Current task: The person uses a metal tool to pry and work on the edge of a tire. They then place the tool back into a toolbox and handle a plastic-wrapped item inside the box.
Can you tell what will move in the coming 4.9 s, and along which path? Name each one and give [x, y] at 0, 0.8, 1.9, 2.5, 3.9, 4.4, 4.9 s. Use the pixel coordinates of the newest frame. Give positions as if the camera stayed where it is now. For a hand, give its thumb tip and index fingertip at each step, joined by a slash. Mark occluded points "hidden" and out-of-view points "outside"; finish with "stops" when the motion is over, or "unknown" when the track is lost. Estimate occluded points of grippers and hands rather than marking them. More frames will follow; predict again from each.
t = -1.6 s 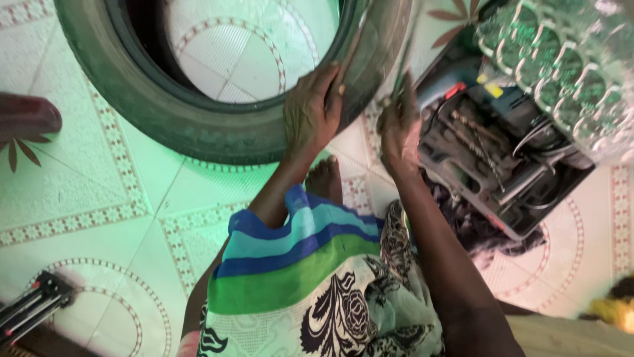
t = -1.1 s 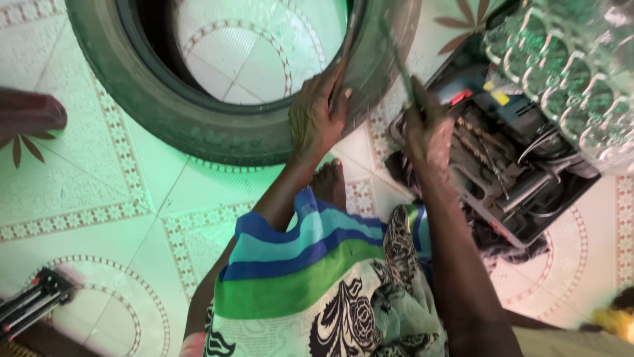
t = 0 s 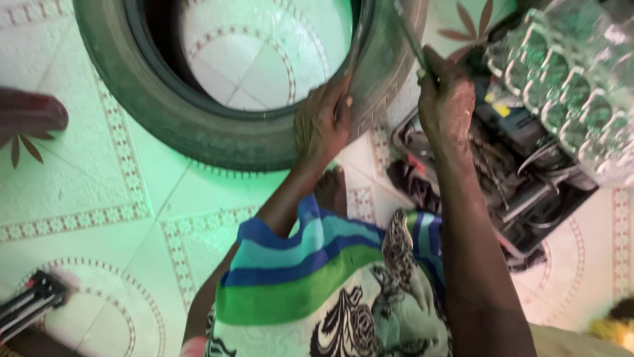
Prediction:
short brownish metal rod: [354, 52] [342, 50] [337, 55] [330, 54] [365, 63] stops
long metal tire lever: [414, 42] [392, 88] [373, 92] [359, 101] [427, 63] [404, 79] [397, 79]
left hand: [344, 100]/[344, 71] [338, 94]/[332, 65] [336, 92]/[327, 66] [331, 84]/[324, 61] [352, 102]/[355, 81] [353, 100]/[352, 71] [353, 99]/[353, 71]
right hand: [424, 77]/[426, 51] [400, 126]/[402, 99] [386, 133]/[387, 107] [375, 133]/[377, 103] [419, 99]/[429, 77] [393, 114]/[406, 92] [389, 114]/[405, 89]

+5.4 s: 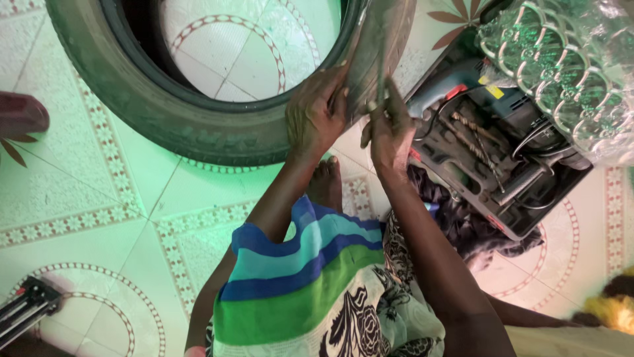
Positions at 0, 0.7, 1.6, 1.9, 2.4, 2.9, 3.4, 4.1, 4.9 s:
short brownish metal rod: [353, 46] [351, 53] [339, 41] [339, 46] [335, 45] [334, 44] [331, 44] [348, 55] [357, 56]
long metal tire lever: [381, 65] [382, 64] [372, 70] [379, 64] [369, 71] [364, 70] [357, 74] [371, 69] [479, 75]
left hand: [343, 85]/[343, 59] [344, 87]/[343, 63] [334, 77]/[334, 52] [335, 79]/[330, 51] [332, 79]/[326, 52] [329, 78]/[325, 48] [331, 74]/[330, 53] [346, 81]/[336, 52] [346, 89]/[340, 64]
right hand: [371, 102]/[390, 70] [381, 107]/[395, 76] [370, 107]/[383, 76] [373, 114]/[386, 79] [369, 115]/[383, 79] [365, 114]/[378, 78] [360, 119]/[369, 83] [376, 105]/[386, 74] [410, 84]/[419, 78]

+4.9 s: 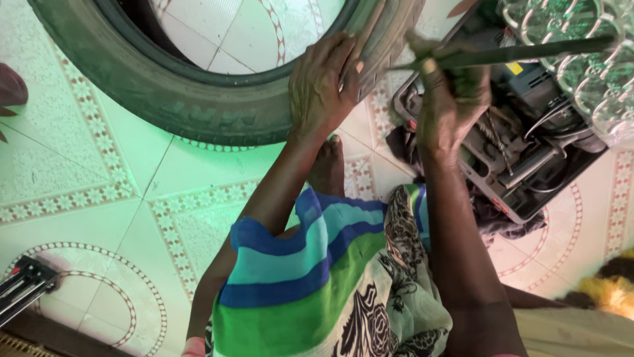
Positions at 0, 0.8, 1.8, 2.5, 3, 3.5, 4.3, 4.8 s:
long metal tire lever: [505, 55] [505, 66] [538, 46] [510, 42] [511, 50] [521, 38] [492, 37] [403, 51]
right hand: [426, 63]/[436, 57] [421, 63]/[426, 53] [477, 47]/[472, 40] [442, 46]/[443, 37] [446, 47]/[446, 44] [446, 49]/[444, 43] [422, 53]/[418, 49] [384, 84]/[381, 79]

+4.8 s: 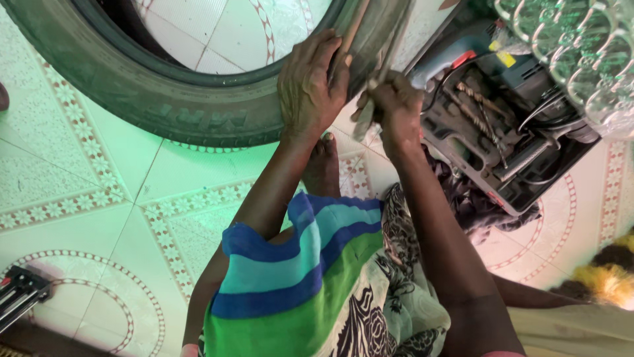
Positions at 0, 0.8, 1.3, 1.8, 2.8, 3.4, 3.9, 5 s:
right hand: [373, 83]/[370, 78] [380, 78]/[378, 71] [386, 80]/[385, 71] [379, 85]/[377, 76] [373, 84]/[373, 77] [383, 76]/[377, 74] [374, 80]/[369, 78] [381, 76]/[377, 75]

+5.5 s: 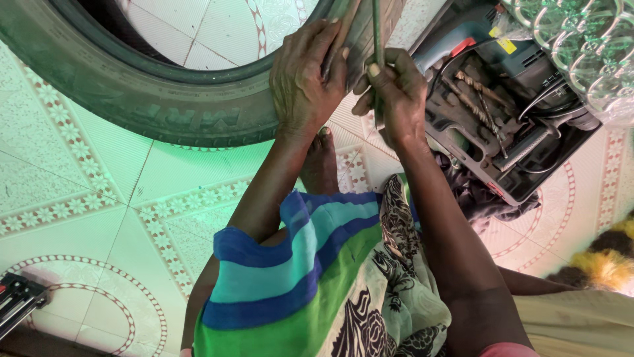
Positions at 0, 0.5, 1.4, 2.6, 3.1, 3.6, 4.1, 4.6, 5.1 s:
short brownish metal rod: [349, 18] [346, 19] [342, 20] [336, 25] [337, 26] [338, 30] stops
long metal tire lever: [377, 32] [380, 34] [384, 32] [367, 39] [366, 42] [370, 42] [369, 43] [374, 41] [379, 39]
left hand: [342, 52]/[333, 22] [339, 51]/[325, 10] [339, 49]/[332, 17] [340, 47]/[328, 13] [341, 47]/[330, 12] [341, 50]/[329, 15] [340, 50]/[323, 17] [338, 49]/[321, 15] [339, 46]/[320, 11]

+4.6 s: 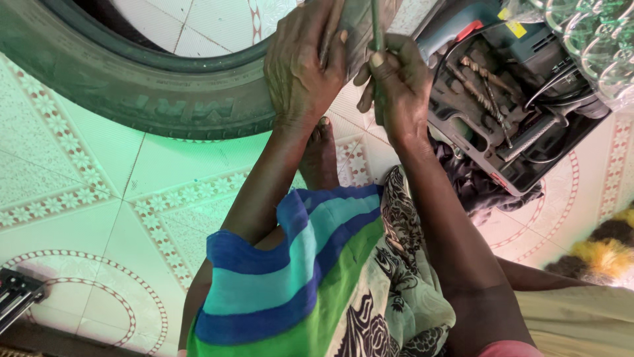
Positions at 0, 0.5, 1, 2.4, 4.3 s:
long metal tire lever: [377, 24] [384, 21] [387, 19] [391, 24] hidden
right hand: [375, 55]/[372, 46] [380, 48]/[375, 39] [385, 46]/[378, 38] [383, 53]/[382, 46] outside

